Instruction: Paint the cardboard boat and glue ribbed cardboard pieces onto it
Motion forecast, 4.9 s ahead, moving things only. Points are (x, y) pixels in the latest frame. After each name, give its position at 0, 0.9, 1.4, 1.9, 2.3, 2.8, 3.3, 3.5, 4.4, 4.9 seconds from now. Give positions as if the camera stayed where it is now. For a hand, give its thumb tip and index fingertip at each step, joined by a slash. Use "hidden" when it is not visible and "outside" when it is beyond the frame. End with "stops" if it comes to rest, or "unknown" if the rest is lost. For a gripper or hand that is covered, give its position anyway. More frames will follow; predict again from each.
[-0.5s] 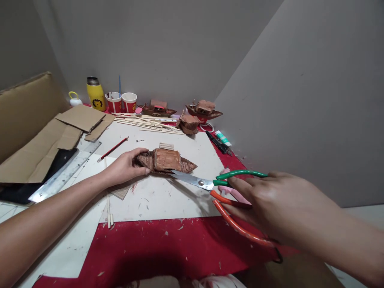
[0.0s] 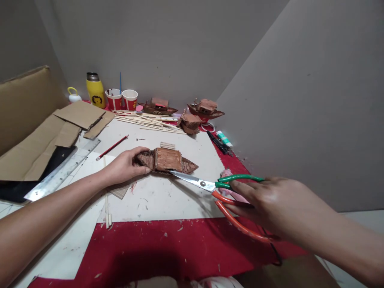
scissors with green and orange handles: (214, 187) (199, 217) (171, 214) (173, 215) stops
small ribbed cardboard piece: hidden hidden (135, 167) (136, 166) (186, 199) (192, 195) (189, 188) (186, 183) (178, 171) (178, 172)
left hand: (149, 170)/(151, 153) (143, 171)/(153, 152) (120, 157)/(123, 153) (131, 168)/(128, 167) (163, 195)/(162, 199) (184, 191)/(182, 186) (190, 182)/(179, 191) (185, 176)/(178, 179) (175, 178)/(171, 178) (175, 177)/(170, 181)
right hand: (226, 198)/(242, 199) (218, 232)/(220, 222) (192, 228)/(186, 211) (200, 228)/(190, 219) (202, 194)/(191, 208) (194, 196)/(187, 197) (194, 200)/(190, 193) (197, 191)/(191, 186) (190, 180)/(182, 174) (190, 180)/(182, 176)

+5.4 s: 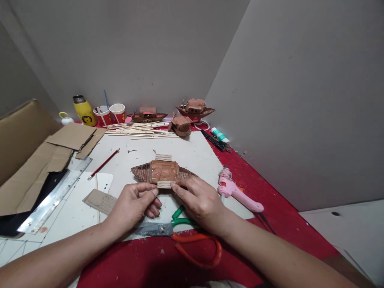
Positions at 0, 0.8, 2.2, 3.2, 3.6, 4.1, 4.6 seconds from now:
scissors with green and orange handles: (172, 230) (172, 230) (171, 230) (187, 227) (184, 231) (185, 227) (185, 227)
small ribbed cardboard piece: (164, 185) (166, 184) (146, 180) (99, 191) hidden hidden hidden
left hand: (163, 189)/(161, 193) (165, 189)/(162, 197) (150, 180)/(146, 181) (106, 190)/(106, 187) (137, 161)/(137, 164) (158, 152)/(157, 153) (161, 155)/(166, 153)
right hand: (179, 191)/(171, 187) (181, 191)/(172, 187) (210, 242)/(193, 231) (205, 238)/(201, 230) (206, 239)/(204, 232) (173, 150)/(173, 150) (170, 153)/(169, 154)

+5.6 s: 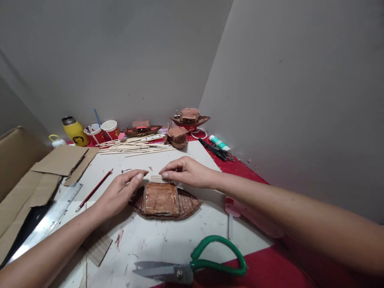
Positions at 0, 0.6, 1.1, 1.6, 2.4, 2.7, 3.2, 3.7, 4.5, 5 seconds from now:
brown cardboard boat: (163, 201) (163, 203) (164, 205) (164, 208) (165, 219) (163, 224) stops
pink hot glue gun: (235, 210) (235, 210) (235, 210) (235, 210) (235, 210) (235, 210) (235, 210) (235, 210) (241, 207) (261, 201)
ribbed cardboard awning flap: (157, 178) (160, 181) (160, 181) (163, 185) (168, 193) (167, 197) stops
left hand: (145, 175)/(150, 175) (147, 188)/(148, 179) (149, 185)/(151, 179) (153, 186)/(159, 182) (160, 186)/(164, 191) (162, 189)/(162, 195) (161, 191)/(162, 196) (161, 184)/(162, 193) (157, 197)/(168, 195) (157, 200)/(165, 198)
right hand: (163, 176)/(159, 179) (157, 181)/(159, 180) (158, 181)/(161, 181) (166, 186)/(161, 183) (166, 192)/(165, 194) (166, 195)/(170, 199) (166, 197)/(171, 201) (167, 196)/(177, 203) (251, 224)/(247, 208) (266, 209)/(260, 204)

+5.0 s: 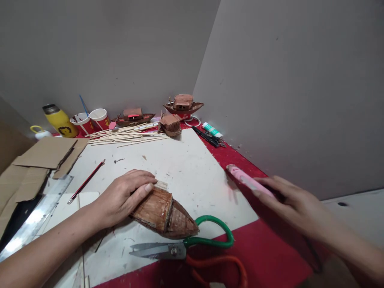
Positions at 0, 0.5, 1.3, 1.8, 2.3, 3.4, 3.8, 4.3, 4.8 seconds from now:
brown cardboard boat: (158, 212) (159, 214) (159, 216) (160, 216) (160, 215) (161, 218) stops
pink hot glue gun: (248, 182) (244, 181) (192, 197) (202, 200) (219, 181) (204, 167) stops
ribbed cardboard awning flap: (161, 186) (162, 187) (160, 186) (163, 188) (163, 188) (163, 191) (162, 192) (162, 194) (163, 190)
right hand: (253, 189)/(247, 185) (220, 195)/(198, 182) (186, 207)/(201, 210) (193, 209)/(211, 213) (218, 184)/(223, 190) (159, 192)/(168, 192) (159, 193)/(167, 193) (164, 191)/(162, 191) (165, 183)/(165, 184)

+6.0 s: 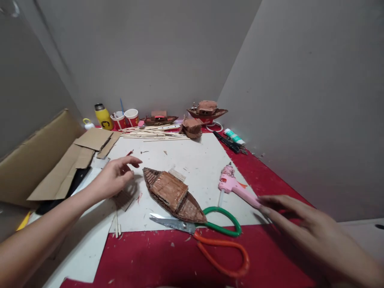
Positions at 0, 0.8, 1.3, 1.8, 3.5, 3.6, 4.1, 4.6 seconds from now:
brown cardboard boat: (172, 194) (172, 194) (172, 194) (172, 194) (171, 193) (171, 193) (171, 190) (172, 184)
pink hot glue gun: (237, 188) (237, 191) (240, 188) (242, 192) (330, 246) (292, 256) (240, 225) (255, 246)
short wooden stick: hidden hidden hidden hidden (148, 200) (145, 190) (143, 189) (141, 188)
left hand: (135, 172)/(142, 165) (120, 194)/(116, 194) (109, 195)/(108, 196) (116, 239)/(120, 242) (148, 196)/(150, 192) (143, 189)/(145, 186) (140, 173)/(142, 171) (148, 191)/(142, 183)
right hand: (263, 208)/(257, 202) (251, 207)/(248, 196) (254, 203)/(253, 195) (255, 205)/(253, 194) (283, 235)/(262, 235) (258, 250)/(240, 245) (225, 229)/(206, 228) (228, 243)/(210, 223)

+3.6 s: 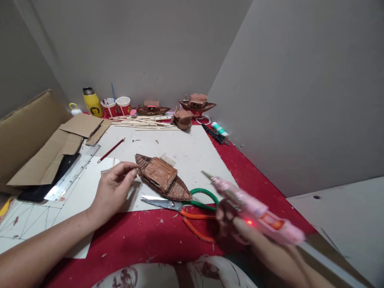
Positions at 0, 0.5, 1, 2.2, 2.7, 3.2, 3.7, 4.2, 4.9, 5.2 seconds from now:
brown cardboard boat: (162, 178) (162, 175) (163, 169) stops
pink hot glue gun: (257, 212) (221, 196) (231, 210) (195, 206) (191, 202) (191, 202) (235, 201) (243, 185) (241, 182) (240, 182)
short wooden stick: (138, 173) (136, 172) (134, 171) (150, 183) (151, 184) (153, 184) (163, 182) (167, 175) (167, 176) hidden
left hand: (136, 171)/(138, 169) (134, 158)/(135, 156) (142, 173)/(136, 166) (151, 182)/(148, 183) (150, 182)/(147, 182) (151, 183)/(150, 184) (157, 188)/(163, 186) (161, 186)/(170, 181) (159, 184)/(167, 178) (159, 183)/(166, 177)
right hand: (233, 213)/(219, 213) (208, 202)/(192, 203) (210, 211)/(196, 198) (184, 209)/(190, 211) (182, 205)/(187, 208) (181, 205)/(188, 208) (216, 202)/(206, 183) (230, 185)/(235, 188) (234, 186)/(245, 190) (233, 185)/(241, 187)

